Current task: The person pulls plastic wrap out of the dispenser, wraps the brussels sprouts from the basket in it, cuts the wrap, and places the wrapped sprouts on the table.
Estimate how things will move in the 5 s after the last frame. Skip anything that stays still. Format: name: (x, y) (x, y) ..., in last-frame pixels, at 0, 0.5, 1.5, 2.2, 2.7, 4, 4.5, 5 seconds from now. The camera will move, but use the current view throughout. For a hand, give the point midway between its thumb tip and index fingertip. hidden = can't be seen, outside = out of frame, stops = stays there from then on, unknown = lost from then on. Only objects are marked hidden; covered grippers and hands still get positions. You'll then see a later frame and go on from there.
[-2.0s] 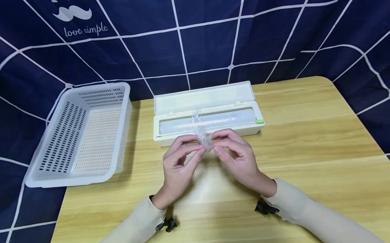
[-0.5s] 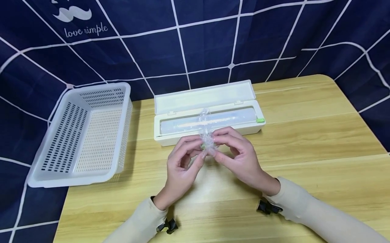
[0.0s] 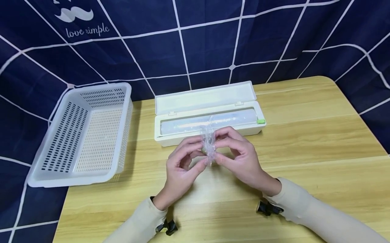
left hand: (213, 154) (212, 155) (211, 146) (211, 149) (212, 154) (213, 150) stops

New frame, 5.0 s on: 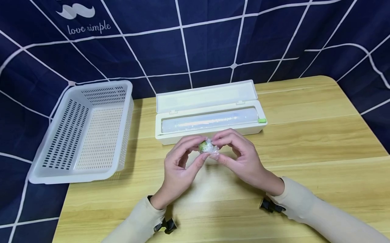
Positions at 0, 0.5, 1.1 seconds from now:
brussels sprout in plastic wrap: (208, 147) (207, 151) (212, 166)
left hand: (213, 149) (213, 156) (219, 170)
right hand: (219, 151) (221, 156) (221, 170)

